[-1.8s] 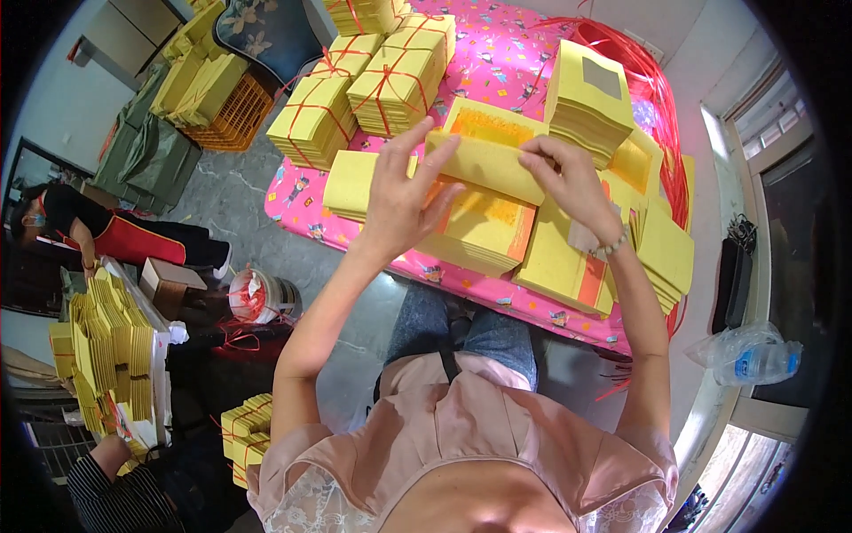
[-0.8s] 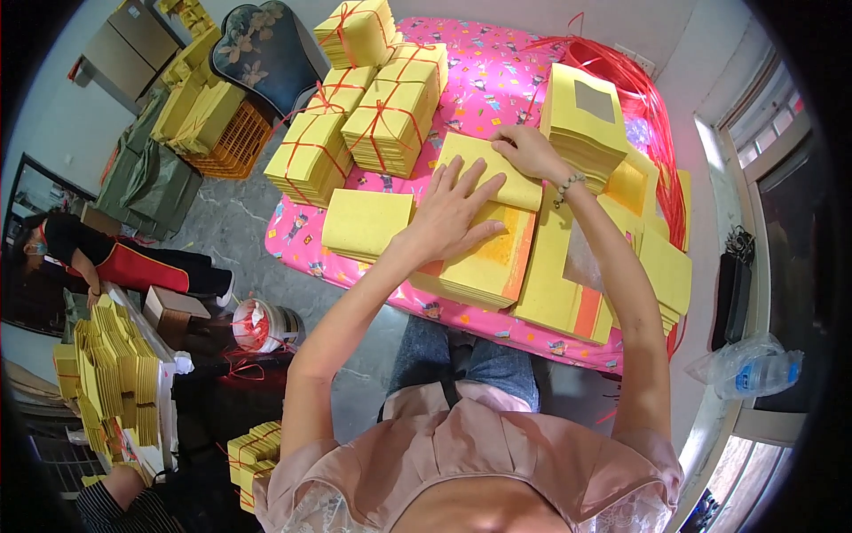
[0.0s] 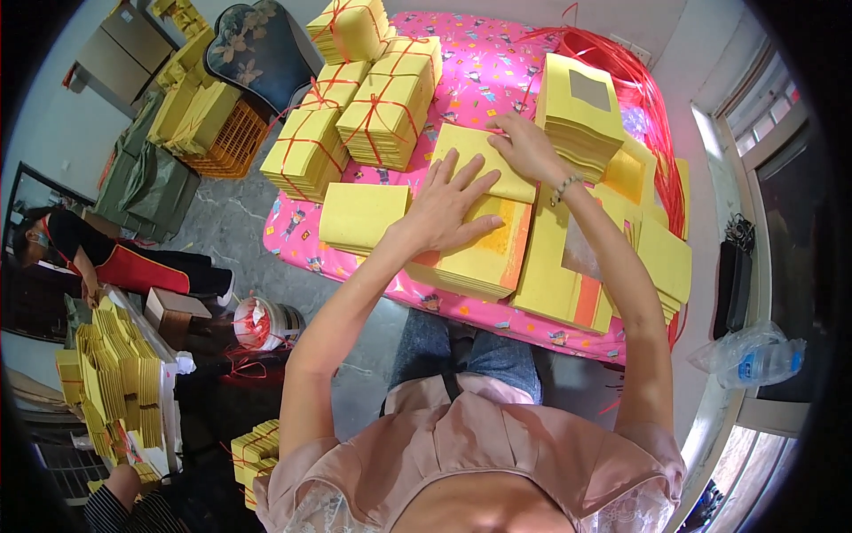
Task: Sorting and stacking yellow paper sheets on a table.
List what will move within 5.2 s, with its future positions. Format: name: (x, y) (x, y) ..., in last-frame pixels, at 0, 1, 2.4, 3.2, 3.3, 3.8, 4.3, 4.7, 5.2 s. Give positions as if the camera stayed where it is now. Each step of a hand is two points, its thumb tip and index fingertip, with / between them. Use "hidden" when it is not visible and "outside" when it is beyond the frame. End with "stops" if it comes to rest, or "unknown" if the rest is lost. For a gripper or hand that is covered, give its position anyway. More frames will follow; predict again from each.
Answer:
yellow joss paper sheaf with gold foil: (486, 163) (489, 167) (350, 210) (364, 222) stops
yellow joss paper sheaf with gold foil: (477, 243) (477, 243) (477, 243) (477, 243) (477, 243) (477, 243) (477, 243) (477, 243) (467, 204)
left hand: (499, 224)/(495, 172) (475, 219)/(474, 168) (330, 215)/(324, 205) (351, 228)/(331, 218) (351, 228)/(331, 218) (376, 229)/(370, 211) (405, 242)/(383, 206) (397, 238)/(373, 206) (422, 265)/(412, 227)
right hand: (491, 136)/(493, 126) (495, 240)/(497, 189) (487, 229)/(483, 207) (489, 227)/(486, 213) (489, 227)/(485, 214) (490, 226)/(487, 212) (490, 239)/(489, 223) (493, 280)/(494, 256) (493, 262)/(492, 260)

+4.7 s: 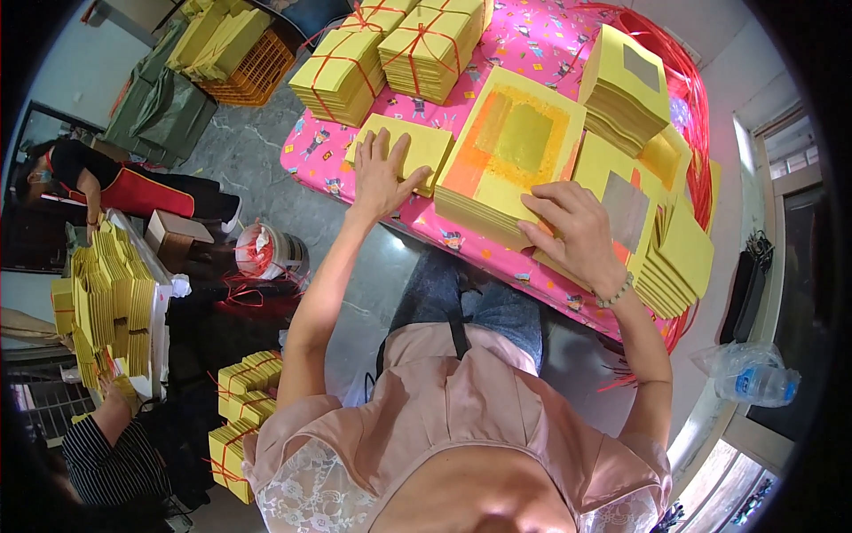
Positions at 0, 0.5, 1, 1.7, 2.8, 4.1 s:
yellow joss paper sheaf with gold foil: (514, 140) (516, 138) (516, 140) (520, 137) (530, 112) (529, 112)
left hand: (426, 171)/(405, 135) (455, 197)/(450, 155) (460, 197)/(460, 164) (471, 192)/(471, 165) (537, 164)/(542, 110) (542, 175)/(551, 121)
right hand: (527, 225)/(532, 200) (530, 207)/(529, 205) (531, 204)/(529, 200) (532, 202)/(531, 200) (561, 84)/(564, 86) (538, 86)/(538, 86)

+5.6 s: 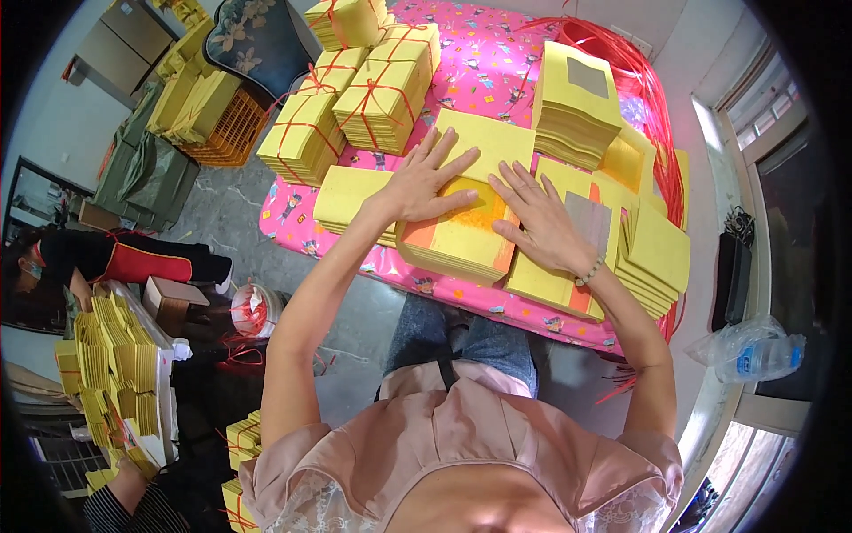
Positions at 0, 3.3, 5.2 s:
yellow joss paper sheaf with gold foil: (482, 147) (358, 198) (358, 198)
yellow joss paper sheaf with gold foil: (462, 227) (462, 227) (467, 184)
left hand: (474, 199)/(473, 150) (383, 200)/(371, 187) (448, 259)/(450, 219)

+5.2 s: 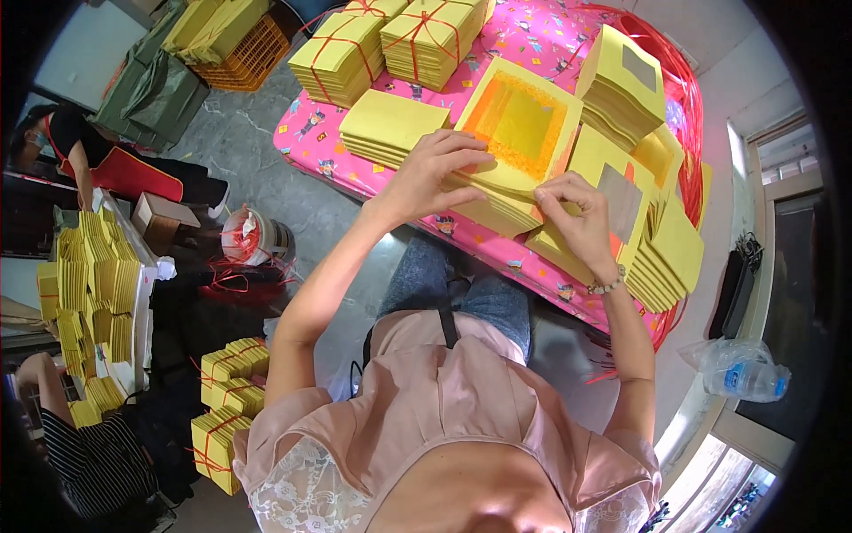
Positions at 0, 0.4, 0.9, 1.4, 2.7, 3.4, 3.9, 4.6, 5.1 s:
yellow joss paper sheaf with gold foil: (516, 127) (518, 124) (534, 113) (529, 101) (533, 100) (540, 94) (543, 97) (530, 90) (472, 93)
left hand: (479, 199)/(490, 158) (482, 182)/(488, 156) (502, 141)/(520, 103) (534, 154)/(541, 102) (538, 156)/(543, 103) (530, 163)/(537, 109) (530, 162)/(536, 105) (502, 85)/(503, 65) (457, 90)/(433, 73)
right hand: (538, 198)/(537, 195) (541, 191)/(541, 192) (575, 117)/(573, 125) (563, 85)/(570, 98) (534, 78)/(533, 79) (531, 161)/(544, 119) (525, 180)/(536, 129) (546, 136)/(546, 117) (498, 145)/(497, 123)

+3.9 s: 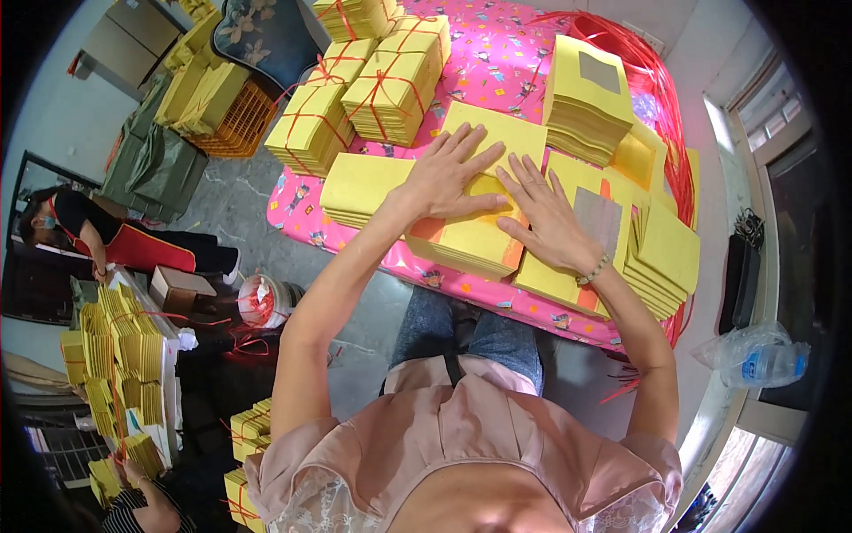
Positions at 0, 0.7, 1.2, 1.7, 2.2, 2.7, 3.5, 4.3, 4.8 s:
yellow joss paper sheaf with gold foil: (493, 141) (478, 138) (428, 153) (362, 178) (371, 184) (375, 184) (378, 189) (366, 184) (366, 184)
yellow joss paper sheaf with gold foil: (469, 227) (469, 227) (469, 227) (469, 227) (469, 227) (469, 227) (469, 227) (475, 178) (479, 176)
left hand: (500, 203)/(498, 142) (457, 134)/(457, 111) (417, 148)/(396, 132) (342, 183)/(330, 171) (351, 188)/(338, 175) (350, 190)/(340, 178) (356, 194)/(351, 168) (400, 200)/(380, 171) (403, 193)/(402, 165)
right hand: (498, 222)/(501, 168) (513, 173)/(509, 153) (464, 195)/(459, 175) (482, 189)/(475, 166) (481, 189)/(476, 167) (503, 197)/(496, 177) (500, 261)/(503, 232) (506, 234)/(504, 235) (506, 228)/(507, 231)

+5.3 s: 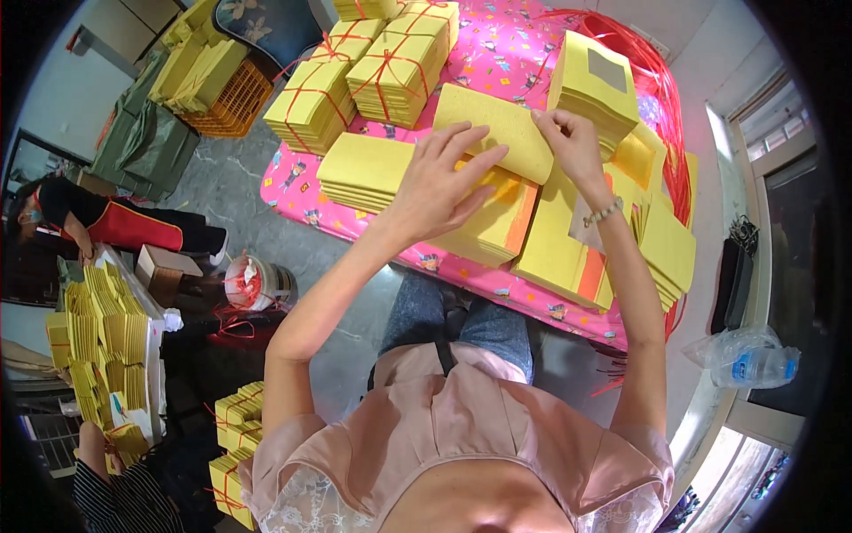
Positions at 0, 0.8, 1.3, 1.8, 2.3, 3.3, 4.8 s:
yellow joss paper sheaf with gold foil: (495, 131) (493, 134) (494, 132) (484, 130) (490, 130) (497, 127) (383, 155)
right hand: (533, 113)/(537, 127) (505, 96)/(505, 102) (506, 103)/(502, 102) (503, 121)/(504, 102) (515, 194)/(517, 152) (515, 192)/(511, 155) (499, 185)/(495, 170)

